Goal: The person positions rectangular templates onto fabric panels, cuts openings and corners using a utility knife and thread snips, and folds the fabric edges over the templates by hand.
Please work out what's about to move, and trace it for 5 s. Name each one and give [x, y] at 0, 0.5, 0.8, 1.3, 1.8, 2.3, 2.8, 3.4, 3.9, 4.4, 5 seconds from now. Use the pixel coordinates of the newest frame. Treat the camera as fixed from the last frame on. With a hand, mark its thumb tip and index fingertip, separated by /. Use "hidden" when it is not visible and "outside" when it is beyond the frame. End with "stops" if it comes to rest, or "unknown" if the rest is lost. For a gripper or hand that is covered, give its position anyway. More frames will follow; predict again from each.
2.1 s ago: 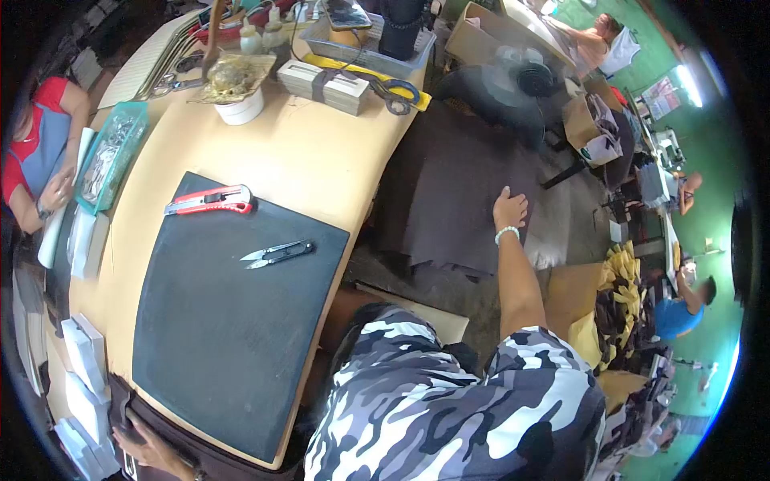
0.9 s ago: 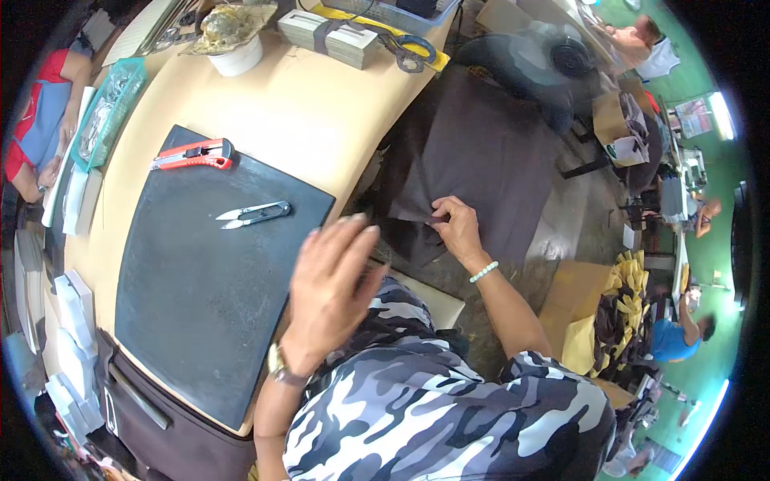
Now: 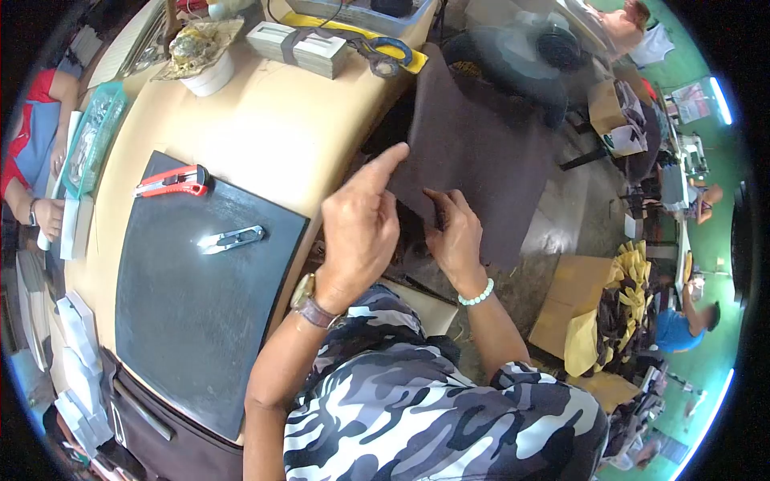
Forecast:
dark brown fabric panel with white rectangular frame: [475, 156] [286, 235] [215, 381] [174, 373] [175, 367] [177, 357] [183, 352] [195, 345] [189, 351] [172, 361] [175, 361]
red utility knife: [174, 183] [174, 183] [174, 183] [174, 183] [174, 183] [174, 183] [174, 183] [174, 183] [163, 183] [163, 266] [170, 278]
black thread snips: [232, 239] [232, 239] [232, 239] [227, 230] [221, 220] [216, 210] [198, 313] [208, 263] [221, 267] stops
left hand: [369, 194]/[400, 148] [117, 328]/[93, 273] [129, 463]/[114, 452] [114, 426]/[100, 415] [224, 348]/[176, 326] [281, 327]/[233, 290] [263, 299]/[208, 279] [194, 314]/[150, 303] [172, 299]/[127, 290] [174, 301]/[123, 301] unknown
right hand: [433, 230]/[432, 192] [414, 215]/[409, 199] [327, 220]/[317, 190] [101, 260]/[91, 248] [127, 267]/[121, 255] [235, 217]/[227, 198] [216, 316]/[202, 298] [229, 261]/[225, 246] [164, 200]/[155, 170] [163, 292]/[136, 277] [174, 292]/[142, 288]

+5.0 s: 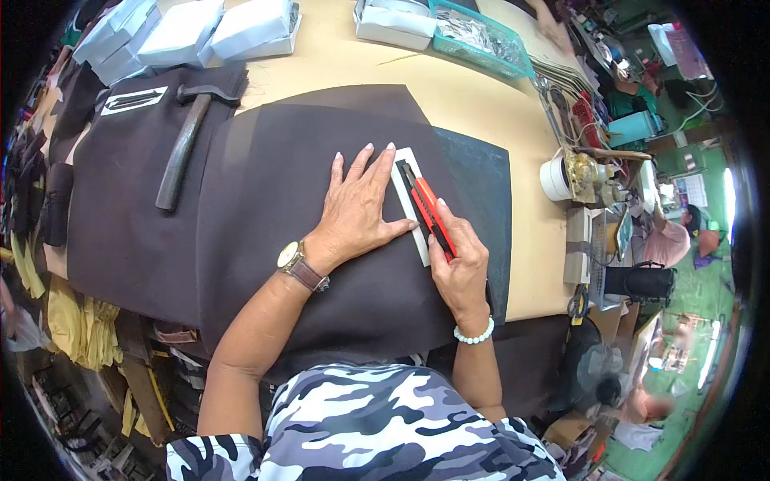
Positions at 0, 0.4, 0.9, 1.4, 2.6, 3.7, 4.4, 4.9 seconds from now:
dark brown fabric panel with white rectangular frame: [322, 225] [320, 226] [321, 228] [323, 228] [355, 218] [357, 277] [363, 282] [360, 282]
red utility knife: [430, 214] [436, 186] [436, 189] [444, 225] [493, 184] stops
black thread snips: [482, 290] [482, 290] [482, 290] [482, 290] [482, 290] [436, 265] [430, 263] [421, 256]
right hand: [438, 238]/[441, 199] [440, 207]/[432, 172] [448, 202]/[435, 183] [465, 252]/[448, 220] [501, 211]/[520, 201] [447, 256]/[431, 238] [440, 252]/[434, 252] [428, 254]/[428, 256]

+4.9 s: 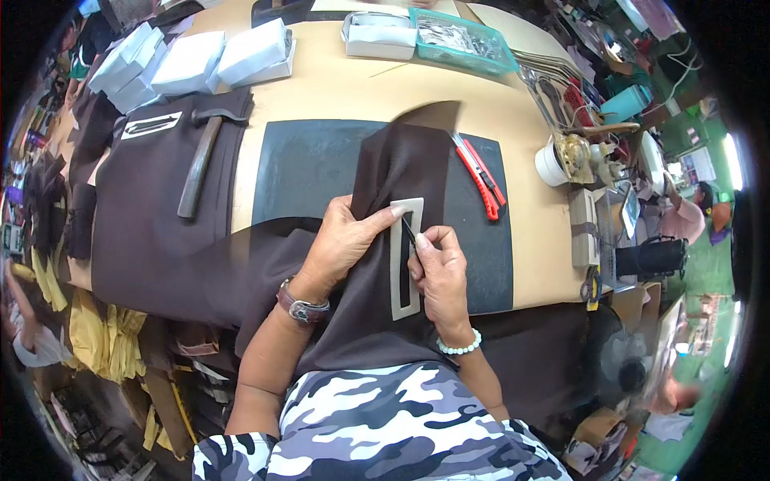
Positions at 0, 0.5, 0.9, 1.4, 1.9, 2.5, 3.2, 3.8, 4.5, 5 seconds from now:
dark brown fabric panel with white rectangular frame: [359, 265] [374, 232] [377, 228] [385, 227] [389, 256] [386, 261] [330, 212] [331, 280] [271, 214] [329, 243]
black thread snips: [411, 237] [418, 237] [422, 241] [424, 244] [490, 247] [489, 251] [489, 255] [489, 255] [488, 244] [438, 254]
left hand: [400, 209]/[402, 204] [398, 199]/[400, 202] [401, 210]/[406, 213] [406, 215]/[409, 217] [404, 206]/[406, 203] [413, 218]/[419, 214] [293, 163]/[287, 145] [311, 196]/[322, 187] [309, 182]/[299, 174] [414, 202]/[416, 196]
right hand: [420, 236]/[421, 239] [432, 248]/[424, 254] [433, 248]/[426, 252] [434, 249]/[430, 255] [484, 247]/[494, 238] [426, 228]/[430, 223] [412, 280]/[410, 251] [450, 257]/[450, 243] [495, 248]/[496, 236] [446, 248]/[431, 241]

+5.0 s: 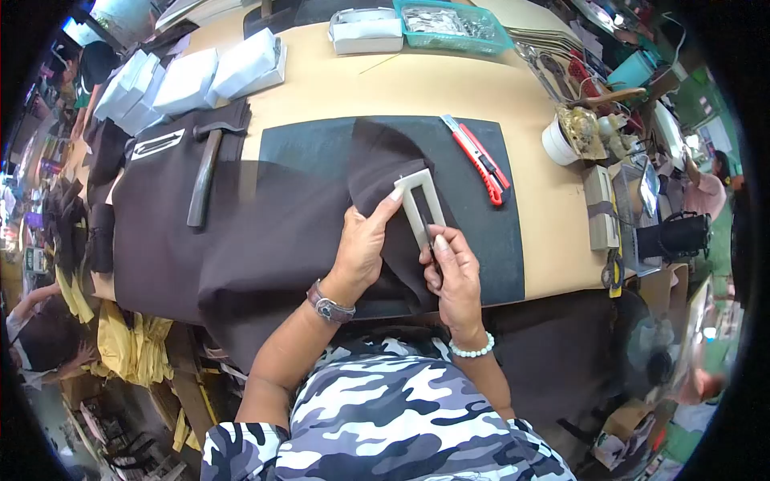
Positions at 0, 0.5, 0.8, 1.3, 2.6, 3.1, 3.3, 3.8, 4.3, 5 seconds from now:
dark brown fabric panel with white rectangular frame: [319, 240] [330, 235] [331, 236] [341, 237] [338, 247] [322, 251] [319, 250] [322, 251] [306, 257] [310, 244]
black thread snips: [432, 244] [456, 235] [462, 233] [465, 232] [509, 263] hidden hidden hidden [489, 249] [489, 249]
left hand: [400, 192]/[404, 186] [423, 189]/[428, 189] [432, 202]/[436, 201] [434, 207]/[437, 197] [422, 213]/[421, 202] [411, 216]/[412, 201] [417, 219]/[422, 208] [413, 224]/[421, 214] [370, 197]/[372, 180] [395, 269]/[397, 259]
right hand: [439, 237]/[425, 232] [466, 229]/[468, 222] [471, 224]/[476, 218] [473, 236]/[478, 230] [507, 254]/[514, 240] [444, 241]/[447, 218] [437, 227]/[439, 218] [425, 186]/[428, 178] [439, 263]/[449, 227] [426, 274]/[418, 236]

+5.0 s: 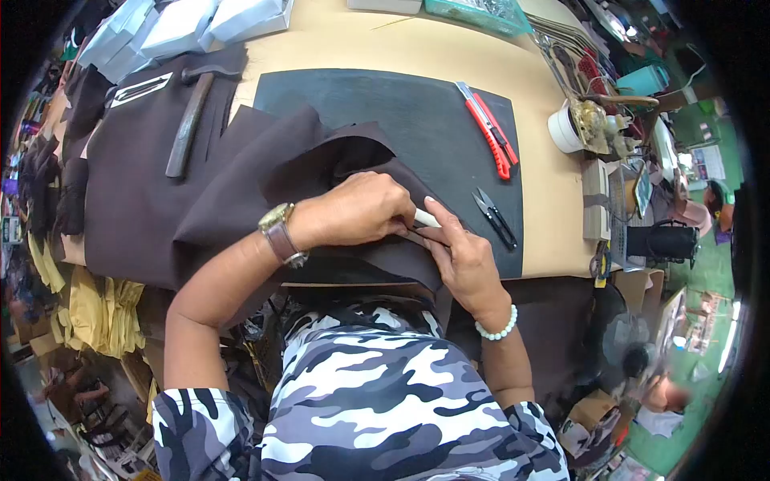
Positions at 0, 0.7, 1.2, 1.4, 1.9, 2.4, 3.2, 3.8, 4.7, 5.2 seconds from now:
dark brown fabric panel with white rectangular frame: [307, 198] [310, 200] [308, 199] [304, 201] [294, 204] [288, 206] [359, 148] [392, 105] [346, 108] [323, 111]
left hand: [400, 233]/[402, 223] [379, 226]/[383, 219] [374, 222]/[378, 213] [350, 216]/[348, 204] [346, 220]/[349, 186] [384, 298]/[386, 265] [382, 240]/[387, 179] [207, 85]/[252, 60] unknown
right hand: [432, 241]/[430, 199] [449, 251]/[455, 226] [395, 219]/[408, 167] [418, 232]/[442, 180] [352, 213]/[360, 144] [339, 96]/[338, 87] [524, 58]/[513, 59] [553, 65]/[536, 60] unknown

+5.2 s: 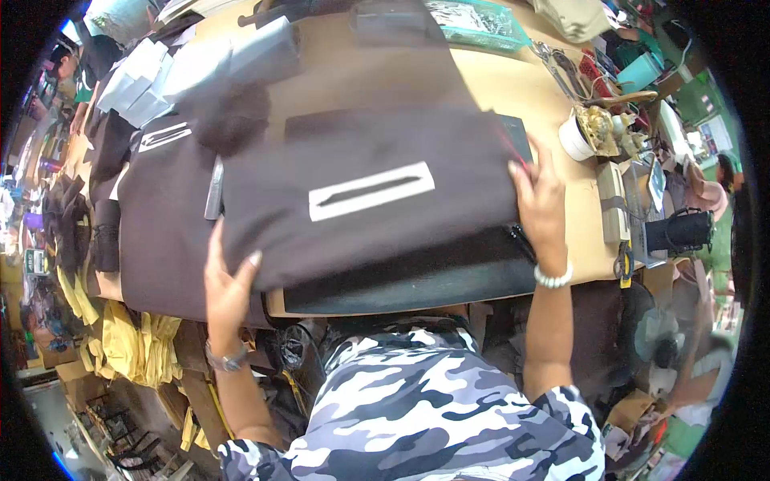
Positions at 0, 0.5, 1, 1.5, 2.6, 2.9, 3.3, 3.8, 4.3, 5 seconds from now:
dark brown fabric panel with white rectangular frame: [355, 156] [383, 190] [385, 183] [372, 182] [369, 186] [360, 190] [353, 187] [349, 190] [344, 182] [173, 203]
left hand: [255, 254]/[220, 217] [366, 254]/[364, 207] [396, 233]/[400, 210] [402, 216]/[393, 210] [379, 233]/[379, 223] [341, 241]/[336, 234] [322, 245]/[313, 225] [318, 249]/[307, 220] [273, 205]/[267, 194] [52, 232]/[47, 222]
right hand: [516, 167]/[529, 135] [412, 400]/[412, 369] [523, 430]/[528, 423] [422, 223]/[421, 205] [399, 216]/[405, 175] [408, 216]/[420, 166] [380, 220]/[389, 170] [341, 246]/[332, 178] [350, 181]/[339, 160] [300, 115]/[298, 101]

